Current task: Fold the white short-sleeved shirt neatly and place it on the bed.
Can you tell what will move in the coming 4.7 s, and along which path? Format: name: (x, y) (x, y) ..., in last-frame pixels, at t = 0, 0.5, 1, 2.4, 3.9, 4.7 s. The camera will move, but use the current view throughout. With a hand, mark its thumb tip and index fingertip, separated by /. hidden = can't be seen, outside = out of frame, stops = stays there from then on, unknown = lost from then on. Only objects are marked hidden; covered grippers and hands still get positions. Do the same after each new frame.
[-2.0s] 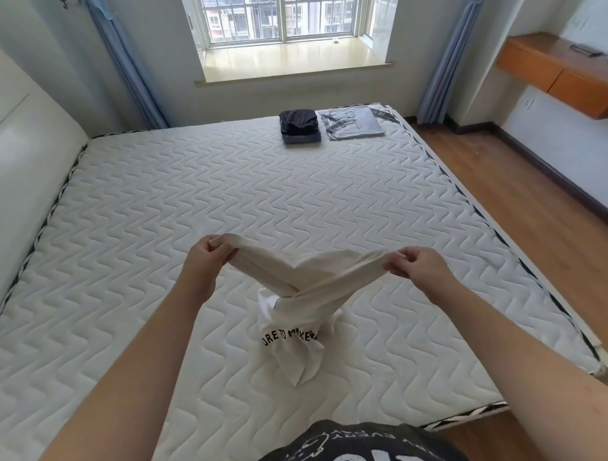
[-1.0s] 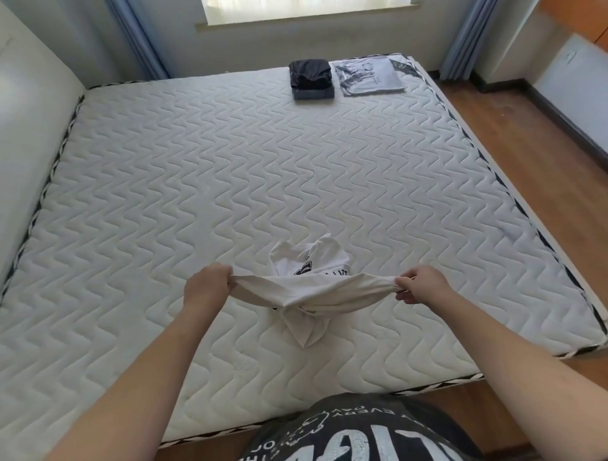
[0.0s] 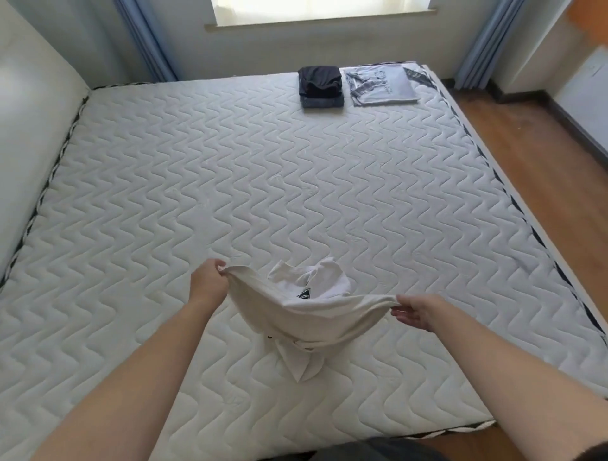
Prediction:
white T-shirt with black sleeve lettering: (306, 314) (320, 106) (335, 142) (322, 283) (331, 311) (329, 309)
left hand: (220, 276)/(221, 266) outside (174, 154)/(189, 156) (223, 374)/(223, 379) (246, 439)/(237, 444) (277, 315)/(274, 297)
right hand: (396, 300)/(395, 305) (469, 22)/(473, 12) (461, 151)/(461, 152) (443, 364)/(442, 366) (448, 411)/(457, 414) (318, 307)/(321, 288)

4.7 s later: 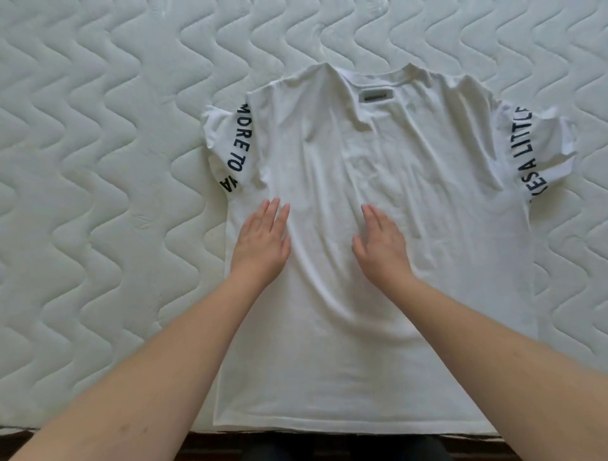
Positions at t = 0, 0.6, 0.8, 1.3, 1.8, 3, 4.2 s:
white T-shirt with black sleeve lettering: (375, 242) (378, 230) (377, 224) (364, 209) (351, 224) (320, 247) (368, 240)
left hand: (284, 237)/(282, 207) (287, 193)/(289, 167) (287, 193)/(289, 167) (242, 155)/(252, 135) (229, 126)/(215, 132) (177, 195)/(181, 211) (319, 169)/(315, 165)
right hand: (357, 235)/(367, 203) (297, 130)/(297, 103) (286, 122)/(287, 96) (287, 133)/(282, 109) (286, 128)/(281, 103) (169, 125)/(165, 128) (378, 127)/(382, 104)

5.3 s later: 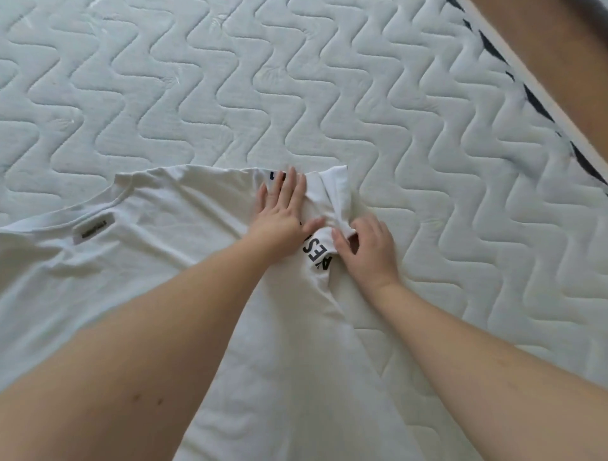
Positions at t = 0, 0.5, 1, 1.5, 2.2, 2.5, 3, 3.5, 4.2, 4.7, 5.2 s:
white T-shirt with black sleeve lettering: (237, 390) (246, 363) (247, 355) (223, 367) (222, 369) (215, 376) (201, 377) (187, 383) (216, 381) (209, 390) (205, 383)
left hand: (325, 216)/(300, 174) (320, 218)/(299, 175) (321, 219)/(299, 177) (326, 195)/(314, 168) (364, 178)/(356, 173) (374, 163)/(365, 172) (350, 162)/(340, 159) (209, 176)/(205, 165) (311, 267)/(304, 228) (341, 340)/(296, 278) (333, 342)/(303, 281)
right hand: (334, 229)/(350, 239) (332, 234)/(351, 208) (338, 236)/(336, 215) (323, 236)/(340, 229) (350, 245)/(369, 229) (352, 251)/(355, 250) (376, 250)/(389, 265) (282, 180)/(289, 157) (357, 250)/(378, 227) (323, 283)/(357, 284) (338, 251)/(356, 273)

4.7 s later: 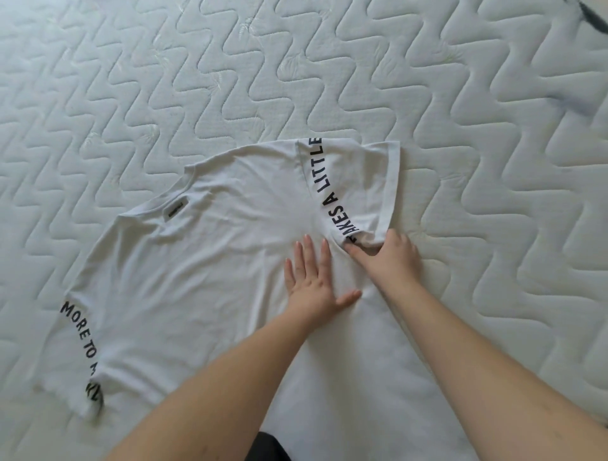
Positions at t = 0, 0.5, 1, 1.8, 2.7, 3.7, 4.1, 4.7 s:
white T-shirt with black sleeve lettering: (257, 323) (255, 319) (237, 333) (212, 361) (208, 351) (204, 330) (199, 332) (187, 353)
left hand: (361, 290)/(321, 240) (358, 294)/(329, 242) (339, 269)/(329, 240) (218, 259)/(219, 249) (225, 171)/(225, 175) (232, 155)/(233, 159) (225, 161)/(220, 150) (244, 297)/(244, 297)
right hand: (343, 242)/(380, 243) (357, 214)/(381, 234) (343, 192)/(337, 185) (267, 332)/(257, 292) (258, 311)/(260, 301) (242, 287)/(246, 286) (242, 289)/(247, 285) (296, 348)/(293, 318)

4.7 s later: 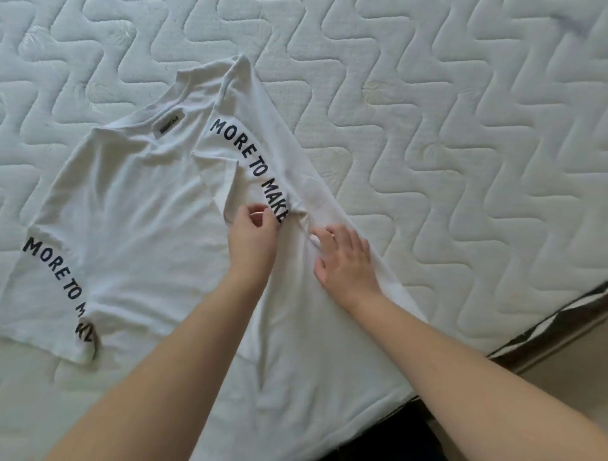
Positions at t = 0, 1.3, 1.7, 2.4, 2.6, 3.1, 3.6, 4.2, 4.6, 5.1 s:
white T-shirt with black sleeve lettering: (209, 271) (232, 281) (227, 286) (223, 294) (213, 281) (215, 286) (216, 285) (217, 287) (222, 295) (224, 278)
left hand: (269, 209)/(269, 209) (385, 337)/(378, 327) (392, 370)/(391, 368) (297, 234)/(287, 236) (300, 204)/(296, 214) (283, 218)/(281, 227) (286, 210)/(278, 211) (316, 276)/(309, 294) (209, 222)/(209, 226) (183, 178)/(189, 171)
right hand: (322, 261)/(317, 232) (408, 341)/(423, 344) (426, 342)/(429, 343) (357, 338)/(367, 327) (348, 329)/(362, 313) (354, 331)/(360, 326) (356, 349)/(376, 348) (369, 376)/(393, 384) (323, 264)/(325, 250) (263, 212)/(266, 185)

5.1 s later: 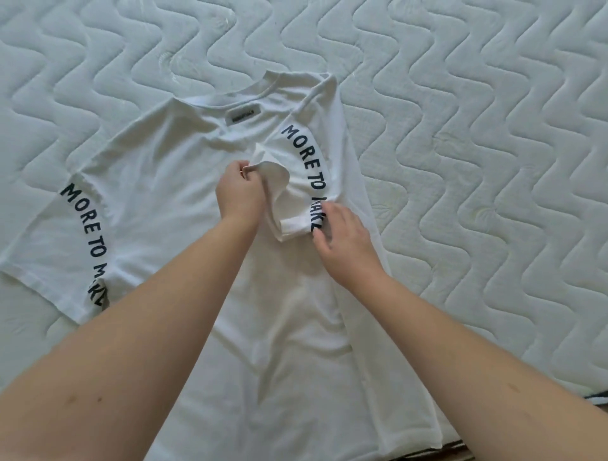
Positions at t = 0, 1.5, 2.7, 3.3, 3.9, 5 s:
white T-shirt with black sleeve lettering: (257, 280) (239, 262) (241, 267) (244, 268) (246, 271) (241, 266)
left hand: (247, 172)/(253, 167) (288, 199)/(297, 163) (321, 238)/(331, 233) (299, 224)/(300, 225) (288, 220)/(277, 216) (308, 202)/(298, 183)
right hand: (316, 227)/(323, 202) (316, 117)/(307, 104) (319, 152)/(323, 142) (344, 173)/(347, 179) (323, 182)/(318, 188) (294, 145)/(295, 120)

